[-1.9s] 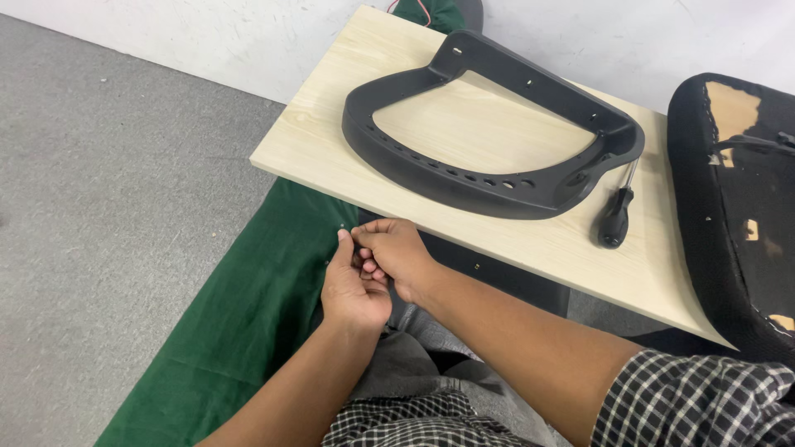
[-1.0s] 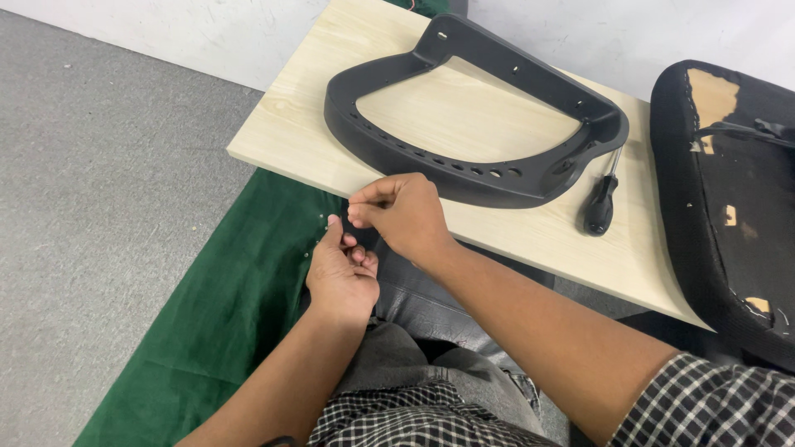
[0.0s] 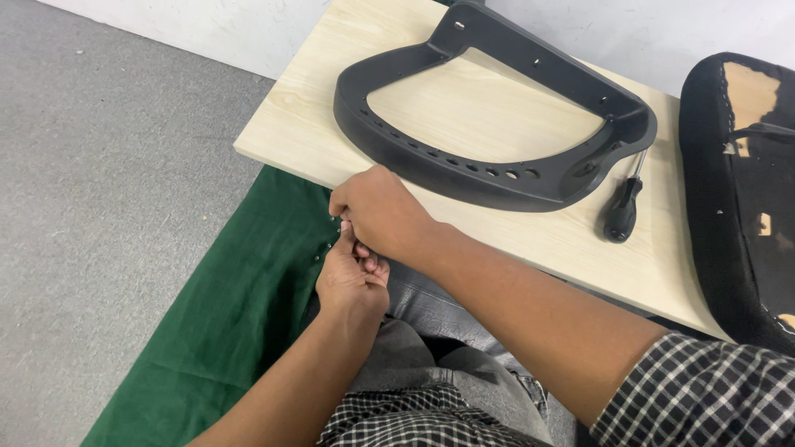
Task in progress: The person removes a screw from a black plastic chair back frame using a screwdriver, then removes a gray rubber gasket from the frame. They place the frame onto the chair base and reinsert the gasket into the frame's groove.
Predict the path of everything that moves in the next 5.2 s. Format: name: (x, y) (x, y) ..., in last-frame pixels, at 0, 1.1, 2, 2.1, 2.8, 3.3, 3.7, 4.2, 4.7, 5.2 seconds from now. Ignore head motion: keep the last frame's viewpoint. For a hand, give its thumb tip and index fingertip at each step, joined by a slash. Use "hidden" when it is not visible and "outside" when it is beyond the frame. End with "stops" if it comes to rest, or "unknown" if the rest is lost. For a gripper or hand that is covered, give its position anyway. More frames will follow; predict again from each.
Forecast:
left hand: (344, 221)/(351, 240) (352, 226)/(358, 241) (361, 237)/(358, 250) (362, 239)/(358, 251) (360, 228)/(356, 252) (361, 244)/(357, 257) (356, 234)/(354, 253) stops
right hand: (344, 213)/(336, 210) (349, 224)/(343, 218) (354, 228)/(340, 216) (353, 226)/(341, 215) (352, 221)/(340, 212) (344, 217)/(339, 214) (351, 222)/(338, 210) (352, 214)/(344, 211) (350, 212)/(343, 209) (342, 222)/(358, 209)

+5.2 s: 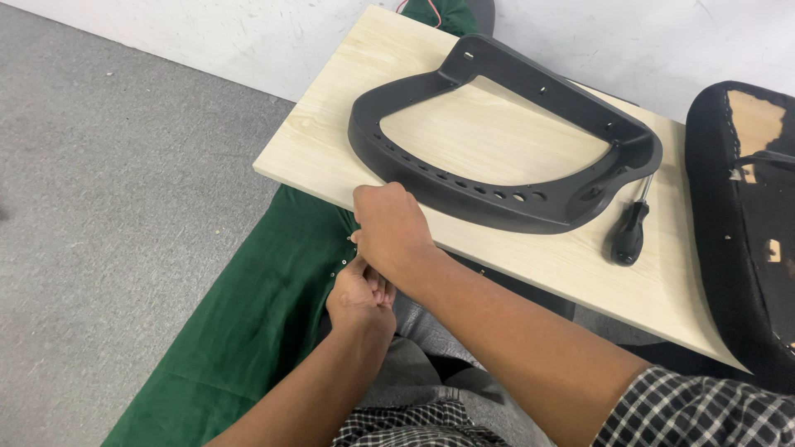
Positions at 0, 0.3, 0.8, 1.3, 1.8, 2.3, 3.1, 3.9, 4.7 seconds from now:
left hand: (369, 247)/(363, 272) (368, 252)/(362, 274) (361, 252)/(367, 261) (358, 250)/(369, 252) (360, 253)/(367, 260) (335, 253)/(362, 259) (343, 255)/(376, 274) stops
right hand: (354, 237)/(370, 224) (353, 238)/(374, 241) (355, 238)/(358, 240) (357, 240)/(359, 248) (359, 240)/(363, 253) (354, 236)/(358, 235) (353, 242)/(356, 243) (354, 242)/(361, 244) (351, 242)/(350, 240)

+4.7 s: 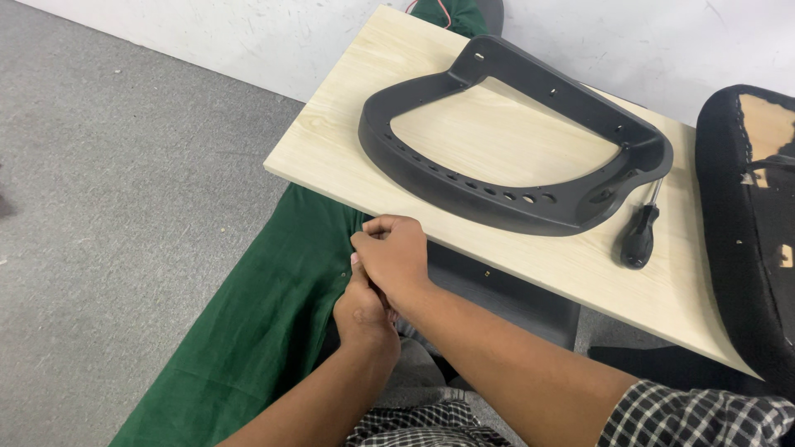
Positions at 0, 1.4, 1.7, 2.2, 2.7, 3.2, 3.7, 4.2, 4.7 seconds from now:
black plastic chair frame: (497, 205) (497, 205) (497, 205) (497, 205) (497, 205) (497, 205) (497, 205) (450, 195) (443, 210)
left hand: (352, 255)/(386, 275) (354, 258)/(388, 271) (355, 259)/(386, 268) (350, 259)/(389, 275) (347, 257)/(378, 260) (381, 232)/(405, 259) (474, 153)/(489, 189) (578, 241)/(564, 184) (548, 286)/(568, 205)
right hand: (358, 240)/(357, 239) (361, 239)/(369, 246) (363, 240)/(365, 243) (358, 243)/(360, 243) (359, 241)/(366, 242) (390, 223)/(387, 223) (489, 148)/(489, 144) (612, 166)/(610, 162) (631, 175)/(605, 183)

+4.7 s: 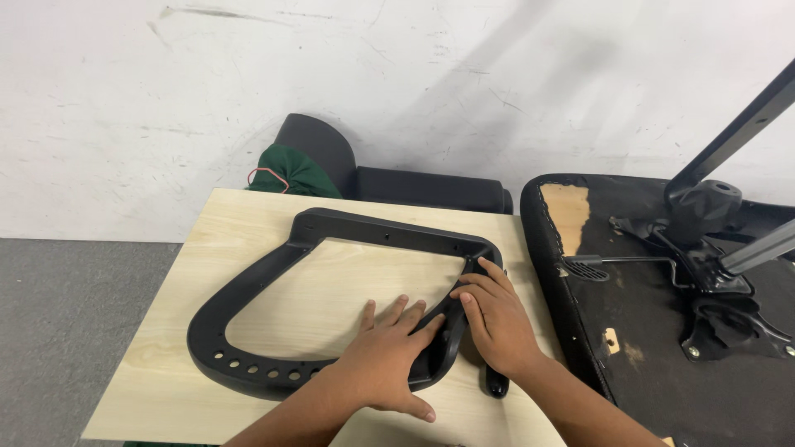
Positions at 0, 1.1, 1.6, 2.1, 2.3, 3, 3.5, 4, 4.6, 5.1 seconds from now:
black plastic chair frame: (311, 376) (309, 378) (306, 358) (303, 348) stops
black-handled screwdriver: (496, 376) (504, 334) (522, 301) (545, 263) (543, 262) (528, 254) (524, 248) (516, 246) stops
left hand: (427, 423)/(434, 319) (455, 400)/(434, 303) (401, 386)/(403, 332) (442, 383)/(410, 319) (435, 357)/(434, 314) (452, 380)/(434, 313) (448, 368)/(435, 318) (450, 377)/(432, 318) (437, 368)/(436, 316) (441, 367)/(437, 319)
right hand: (467, 293)/(456, 297) (499, 339)/(510, 306) (519, 322)/(523, 275) (525, 254)/(554, 232) (525, 248)/(553, 229) (524, 239)/(550, 224) (516, 222)/(548, 228) (508, 219)/(533, 236) (500, 222)/(524, 239) (520, 226)/(535, 239)

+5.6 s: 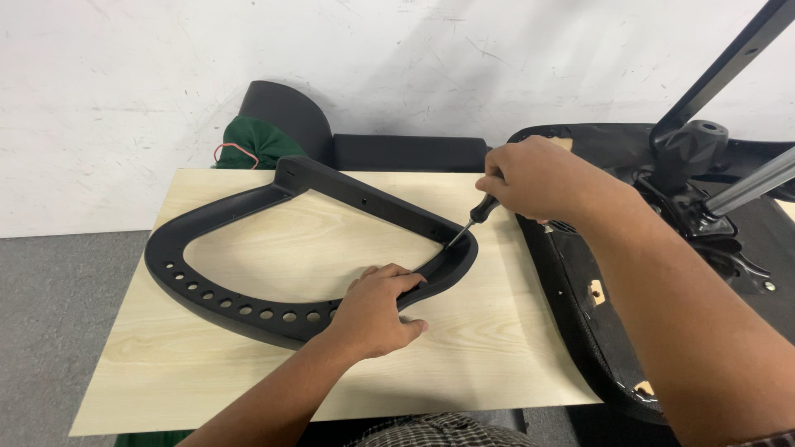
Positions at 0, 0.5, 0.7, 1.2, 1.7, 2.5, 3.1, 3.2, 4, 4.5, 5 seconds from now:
black plastic chair frame: (284, 323) (286, 322) (285, 320) (259, 324) (257, 324) (252, 325) stops
black-handled screwdriver: (484, 207) (477, 211) (468, 218) (473, 218) (480, 222) (486, 211) stops
left hand: (424, 329)/(418, 283) (430, 330)/(408, 269) (439, 335)/(417, 266) (454, 302)/(428, 275) (465, 306)/(437, 265) (456, 318)/(439, 275) (480, 319)/(446, 273) (482, 320)/(445, 274) (476, 307)/(441, 270) (475, 311)/(441, 273) (468, 317)/(435, 267)
right hand: (487, 183)/(504, 192) (454, 174)/(506, 204) (447, 189)/(489, 196) (469, 199)/(494, 194) (473, 194)/(500, 206) (480, 193)/(501, 172) (505, 184)/(510, 160) (521, 180)/(521, 149) (513, 184)/(517, 159) (501, 186)/(508, 159) (517, 191)/(514, 155)

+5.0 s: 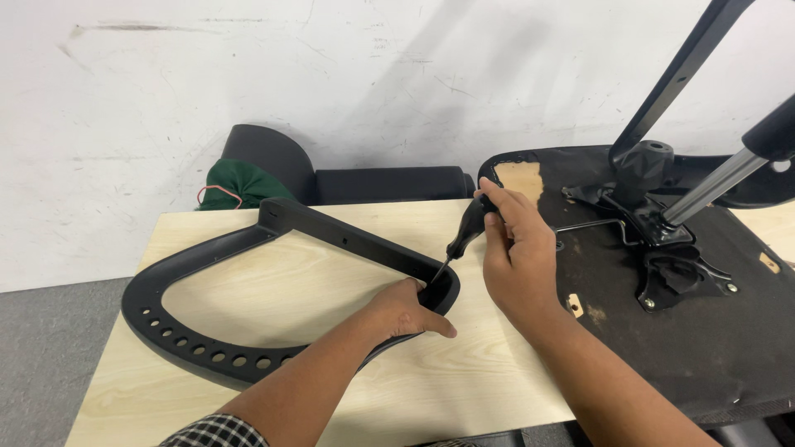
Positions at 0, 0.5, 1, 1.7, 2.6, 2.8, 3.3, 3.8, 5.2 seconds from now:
black-handled screwdriver: (465, 233) (472, 247) (471, 245) (466, 234) (476, 255) (478, 256) (472, 257) (477, 252) (517, 282)
left hand: (453, 339)/(418, 291) (451, 339)/(416, 289) (462, 324)/(420, 295) (450, 329)/(421, 294) (446, 330)/(419, 295) (447, 330)/(422, 297) (445, 331)/(415, 294) (446, 330)/(416, 293) (447, 340)/(422, 296)
right hand: (486, 215)/(481, 182) (470, 225)/(492, 230) (479, 237)/(489, 229) (487, 209)/(478, 186) (474, 218)/(473, 207) (481, 216)/(475, 202) (478, 254)/(462, 251) (477, 254)/(467, 245) (534, 277)/(533, 270)

